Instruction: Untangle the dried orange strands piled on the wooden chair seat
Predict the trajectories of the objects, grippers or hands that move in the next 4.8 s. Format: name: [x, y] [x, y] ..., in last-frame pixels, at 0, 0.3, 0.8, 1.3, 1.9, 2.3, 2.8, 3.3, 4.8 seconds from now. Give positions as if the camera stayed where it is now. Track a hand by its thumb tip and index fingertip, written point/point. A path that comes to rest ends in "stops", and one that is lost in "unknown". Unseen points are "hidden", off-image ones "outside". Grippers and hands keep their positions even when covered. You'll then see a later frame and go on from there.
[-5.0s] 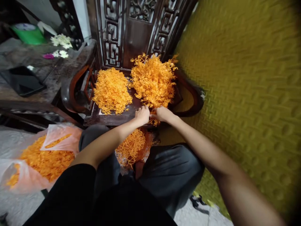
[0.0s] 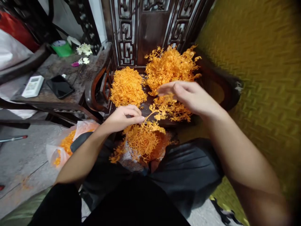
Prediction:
dried orange branching strand: [143, 126] [141, 118] [129, 116] [127, 115] [135, 115] [141, 110] [148, 120] [149, 120] [143, 104]
left hand: [145, 119]/[140, 125] [138, 111]/[136, 114] [128, 115]/[124, 121] [125, 108]/[122, 115] [136, 114]/[134, 120] [148, 114]/[144, 101] [157, 117]/[151, 120] [159, 115]/[151, 119] [146, 94]/[143, 96]

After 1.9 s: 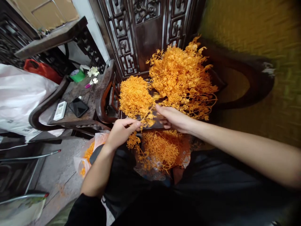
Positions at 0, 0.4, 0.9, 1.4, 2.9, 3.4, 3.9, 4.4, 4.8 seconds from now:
dried orange branching strand: [142, 124] [147, 119] [156, 127] [157, 128] [148, 113] [143, 120] [146, 127] [149, 120] [150, 131]
left hand: [143, 123]/[142, 129] [154, 121]/[150, 108] [164, 123]/[160, 127] [166, 121]/[159, 125] [149, 103]/[147, 105] [132, 95]/[135, 103] [120, 102]/[125, 119] [160, 115]/[152, 110] [151, 108]/[147, 117]
right hand: [153, 106]/[150, 115] [147, 106]/[151, 116] [191, 65]/[190, 77] [168, 77]/[176, 87] [149, 112]/[154, 122] [159, 174]/[173, 185] [149, 118]/[158, 126] [147, 123]/[154, 130] [149, 116]/[147, 112]

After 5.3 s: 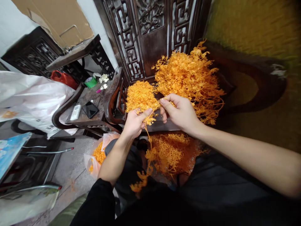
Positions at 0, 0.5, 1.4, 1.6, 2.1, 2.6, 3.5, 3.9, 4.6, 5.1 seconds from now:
dried orange branching strand: [149, 132] [138, 138] [143, 135] [143, 136] [141, 137] [144, 129] [146, 128] [156, 126] [147, 127] [149, 129]
left hand: [155, 107]/[149, 114] [150, 113]/[150, 121] [153, 111]/[156, 116] [156, 113]/[153, 119] [149, 113]/[149, 121] [151, 110]/[151, 118] [151, 114]/[151, 122] [161, 127]/[157, 135] [150, 110]/[152, 116] [149, 101]/[152, 110]
right hand: [157, 98]/[163, 108] [177, 83]/[177, 89] [156, 109]/[160, 118] [154, 113]/[164, 122] [169, 94]/[170, 99] [149, 114]/[157, 112] [157, 107]/[160, 105] [169, 84]/[165, 93] [160, 107]/[158, 109] [163, 128]/[159, 131]

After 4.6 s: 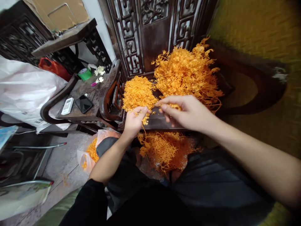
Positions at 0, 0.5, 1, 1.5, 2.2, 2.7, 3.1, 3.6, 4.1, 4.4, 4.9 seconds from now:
dried orange branching strand: [145, 126] [147, 128] [151, 133] [149, 131] [147, 116] [145, 124] [157, 139] [140, 125] [148, 130] [151, 122] [158, 116]
left hand: [148, 108]/[150, 114] [148, 98]/[150, 108] [157, 107]/[161, 115] [146, 103]/[150, 108] [156, 118]/[152, 116] [151, 128]/[150, 121] [161, 147]/[161, 139] [148, 123]/[154, 112] [152, 111]/[153, 110] [155, 115]/[154, 114] [154, 130]/[169, 129]
right hand: [159, 105]/[157, 107] [163, 128]/[159, 132] [167, 108]/[166, 108] [153, 132]/[154, 130] [151, 116]/[150, 111] [174, 83]/[181, 92] [139, 95]/[139, 91] [139, 103]/[134, 93] [148, 120]/[152, 123] [152, 128]/[156, 119] [164, 107]/[163, 107]

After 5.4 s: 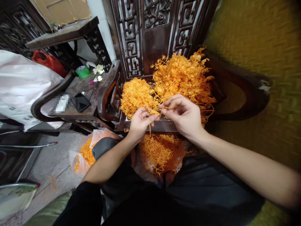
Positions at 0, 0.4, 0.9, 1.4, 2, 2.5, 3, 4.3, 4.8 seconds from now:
dried orange branching strand: [153, 112] [151, 112] [143, 113] [156, 115] [138, 106] [153, 116] [161, 125] [150, 107] [147, 113]
left hand: [159, 115]/[151, 111] [154, 112]/[147, 113] [148, 117]/[141, 112] [158, 119]/[152, 117] [141, 97]/[138, 106] [154, 108]/[152, 112] [160, 121]/[155, 111] [158, 113]/[150, 110] [150, 105]/[146, 110]
right hand: [162, 110]/[169, 110] [167, 107]/[166, 94] [190, 96]/[183, 96] [160, 110]/[164, 117] [154, 122]/[159, 130] [155, 117]/[155, 118] unknown

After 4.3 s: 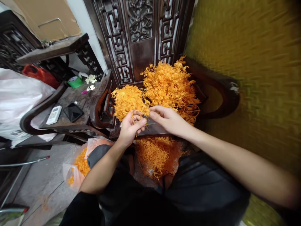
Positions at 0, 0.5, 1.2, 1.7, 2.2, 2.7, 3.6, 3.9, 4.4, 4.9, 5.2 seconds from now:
dried orange branching strand: [139, 113] [137, 119] [138, 118] [118, 107] [137, 117] [124, 118] [139, 124] [141, 122] [142, 119] [144, 120] [138, 122]
left hand: [146, 118]/[140, 115] [139, 111]/[136, 115] [141, 113]/[140, 116] [129, 109]/[125, 114] [144, 119]/[142, 122] [141, 118]/[136, 117] [152, 133]/[142, 123] [151, 132]/[143, 120] [147, 127]/[143, 117] [148, 122]/[148, 118] [141, 117]/[140, 117]
right hand: [146, 114]/[147, 116] [143, 121]/[147, 126] [147, 122]/[151, 119] [143, 115]/[149, 124] [145, 113]/[144, 113] [158, 98]/[161, 104] [151, 103]/[157, 111] [143, 119]/[151, 125] [145, 118]/[146, 121] [144, 126]/[142, 128] [144, 133]/[148, 136]

